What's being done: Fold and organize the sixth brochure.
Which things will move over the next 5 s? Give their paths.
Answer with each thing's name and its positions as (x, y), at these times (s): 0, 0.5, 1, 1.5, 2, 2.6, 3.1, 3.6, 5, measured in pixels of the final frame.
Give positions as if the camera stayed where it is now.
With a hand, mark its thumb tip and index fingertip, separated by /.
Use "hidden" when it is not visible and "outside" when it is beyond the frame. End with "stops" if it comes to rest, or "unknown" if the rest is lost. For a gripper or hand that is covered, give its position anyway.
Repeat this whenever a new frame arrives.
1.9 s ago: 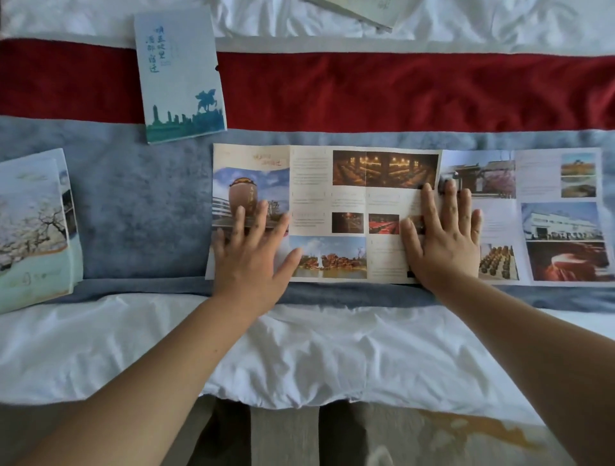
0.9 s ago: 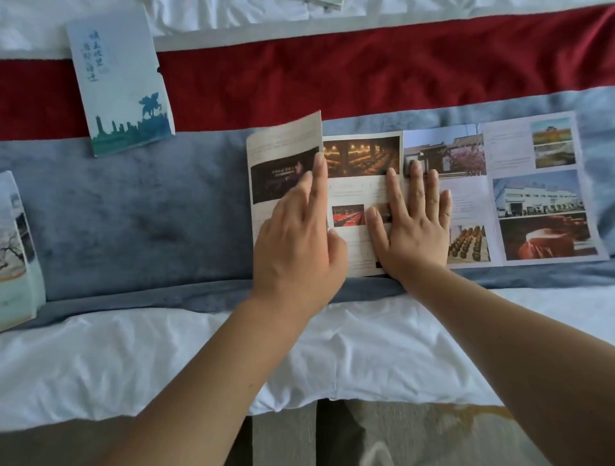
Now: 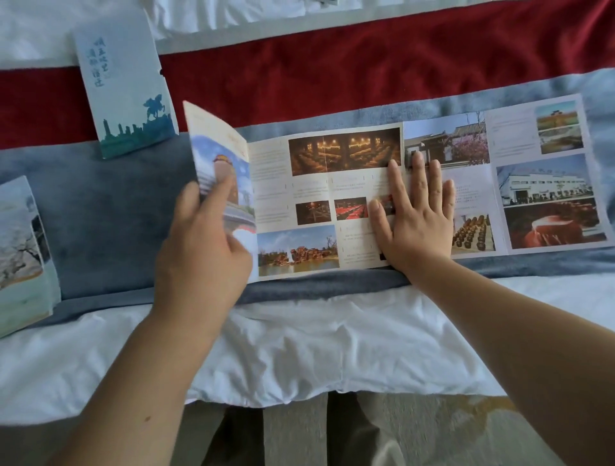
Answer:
fold-out brochure with brown jar cover: (399, 190) (367, 199) (399, 189) (452, 178) (462, 189) (357, 196) (207, 220) (210, 218) (203, 209)
left hand: (220, 231)/(223, 163) (263, 234)/(201, 192) (317, 219)/(241, 165) (409, 203)/(348, 130) (431, 211)/(393, 158) (325, 217)/(292, 170) (176, 245)/(123, 208) (176, 232)/(105, 188) (143, 223)/(94, 164)
right hand: (378, 201)/(400, 161) (376, 201)/(398, 162) (378, 201)/(398, 162) (386, 206)/(393, 165) (490, 203)/(501, 167) (379, 214)/(396, 171) (238, 249)/(246, 203) (263, 242)/(271, 196) (276, 247)/(284, 199)

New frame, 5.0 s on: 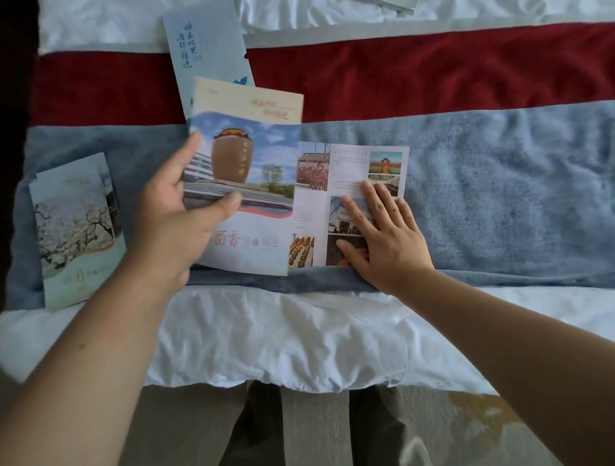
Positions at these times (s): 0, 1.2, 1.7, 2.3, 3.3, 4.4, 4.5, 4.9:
fold-out brochure with brown jar cover: (283, 197) (276, 206) (296, 204) (297, 199) (323, 190) (366, 186) (363, 188) (398, 181)
left hand: (236, 204)/(197, 145) (276, 227)/(207, 176) (279, 236)/(209, 187) (232, 213)/(209, 171) (244, 205)/(249, 206) (268, 193)/(275, 189) (265, 190)/(270, 184) (345, 175)/(339, 119)
right hand: (342, 239)/(351, 194) (338, 221)/(342, 157) (373, 221)/(381, 149) (348, 229)/(357, 186) (303, 257)/(294, 204) (347, 246)/(342, 206) (364, 228)/(365, 192) (407, 218)/(420, 180)

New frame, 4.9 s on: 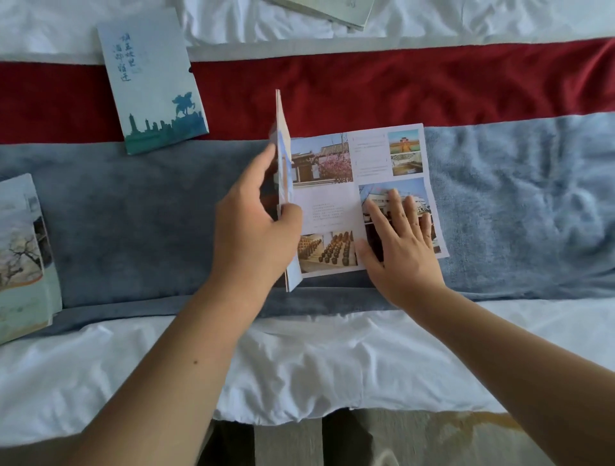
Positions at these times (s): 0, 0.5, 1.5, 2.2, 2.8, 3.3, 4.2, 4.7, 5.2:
fold-out brochure with brown jar cover: (346, 202) (340, 200) (367, 197) (272, 193) (284, 212) (291, 209) (376, 195) (374, 202) (364, 199)
left hand: (286, 200)/(277, 142) (259, 184)/(235, 142) (332, 183)/(325, 173) (220, 223)/(213, 174) (192, 248)/(165, 186) (277, 230)/(230, 188) (419, 228)/(395, 173) (405, 216)/(392, 184) (367, 221)/(359, 176)
right hand: (360, 237)/(373, 198) (367, 239)/(383, 197) (382, 255)/(390, 199) (230, 304)/(289, 191) (278, 262)/(277, 221) (347, 224)/(373, 182) (401, 239)/(414, 198) (419, 232)/(415, 203) (372, 208)/(380, 176)

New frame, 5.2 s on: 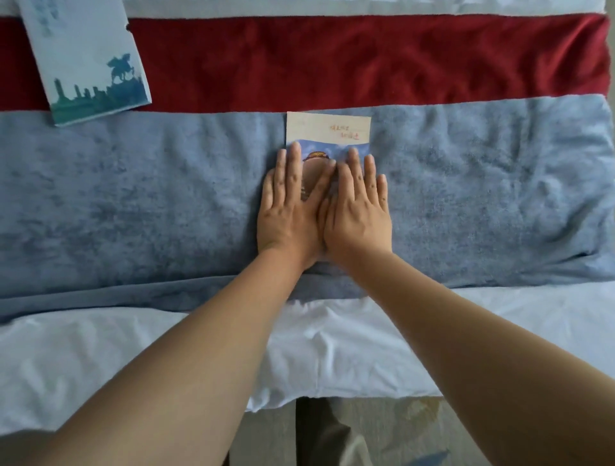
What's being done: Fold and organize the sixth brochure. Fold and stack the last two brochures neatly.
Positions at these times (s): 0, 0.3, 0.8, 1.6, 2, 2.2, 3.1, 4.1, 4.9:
fold-out brochure with brown jar cover: (327, 181) (326, 179) (299, 193) outside outside outside outside stops
light blue brochure with teal skyline: (85, 50) (85, 50) (85, 50) (85, 50) (85, 50) (85, 50) (98, 51) (116, 50) (143, 165)
cream booklet with food illustration: outside outside outside outside outside outside outside outside (281, 186)
left hand: (332, 205)/(324, 156) (327, 198)/(314, 152) (290, 213)/(283, 171) outside outside outside (135, 141)/(76, 62) (194, 83)/(136, 69) (178, 231)/(144, 170)
right hand: (337, 191)/(347, 157) (336, 185)/(344, 154) (306, 208)/(325, 178) outside outside outside (138, 125)/(131, 86) outside (303, 208)/(261, 206)

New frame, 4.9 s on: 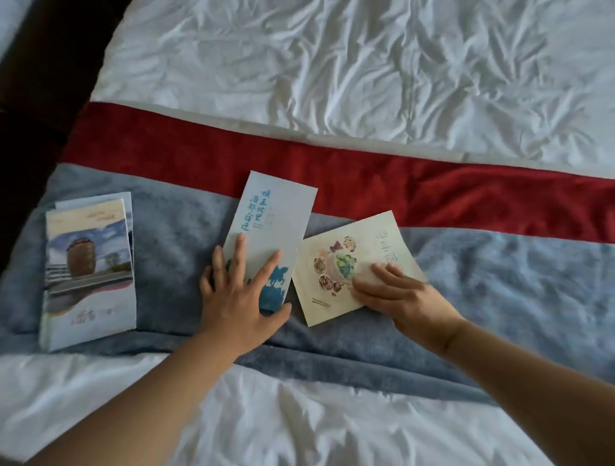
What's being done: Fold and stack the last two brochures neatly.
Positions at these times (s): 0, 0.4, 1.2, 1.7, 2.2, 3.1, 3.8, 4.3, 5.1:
light blue brochure with teal skyline: (268, 240) (272, 251) (265, 250) (267, 254) (265, 254) (261, 250) (268, 256) (271, 255) (213, 236)
cream booklet with food illustration: (356, 267) (360, 271) (376, 272) (349, 266) (343, 263) (346, 259) (329, 263) (317, 238) (273, 218)
left hand: (289, 303)/(274, 248) (303, 302)/(271, 244) (296, 286)/(277, 249) (307, 293)/(278, 249) (303, 303)/(270, 256) (300, 297)/(259, 247) (268, 288)/(261, 259) (273, 288)/(267, 256) (209, 265)/(189, 235)
right hand: (392, 300)/(357, 292) (389, 289)/(382, 263) (390, 315)/(419, 282) (367, 302)/(388, 262) (349, 305)/(372, 265) (352, 322)/(379, 275) (333, 304)/(353, 267) (300, 283)/(313, 255) (241, 292)/(243, 253)

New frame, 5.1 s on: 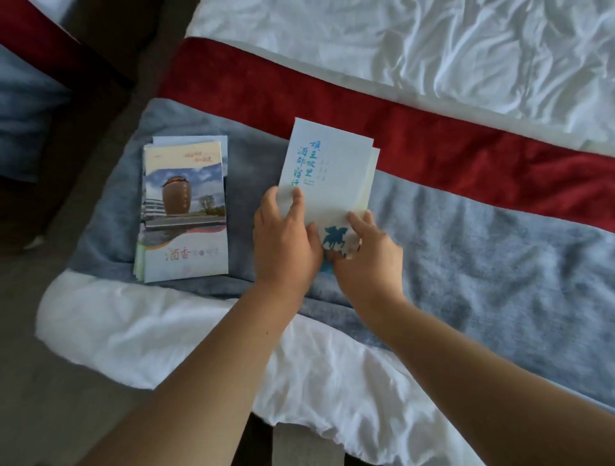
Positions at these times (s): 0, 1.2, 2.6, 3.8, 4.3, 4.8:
light blue brochure with teal skyline: (322, 192) (186, 204) (198, 206) (207, 239) (239, 258) hidden
cream booklet with food illustration: (366, 185) (224, 181) (233, 168) (248, 200) (314, 212) hidden
stack of brochures with blossom cover: (190, 139) (190, 139) (190, 139) (216, 172) hidden hidden
left hand: (311, 222)/(293, 189) (184, 239)/(166, 211) (191, 205)/(183, 175) (211, 248)/(177, 207) (236, 252)/(188, 183) unknown
right hand: (340, 255)/(345, 216) (204, 261)/(208, 214) (202, 207)/(215, 176) (211, 252)/(247, 199) (218, 261)/(301, 184) unknown

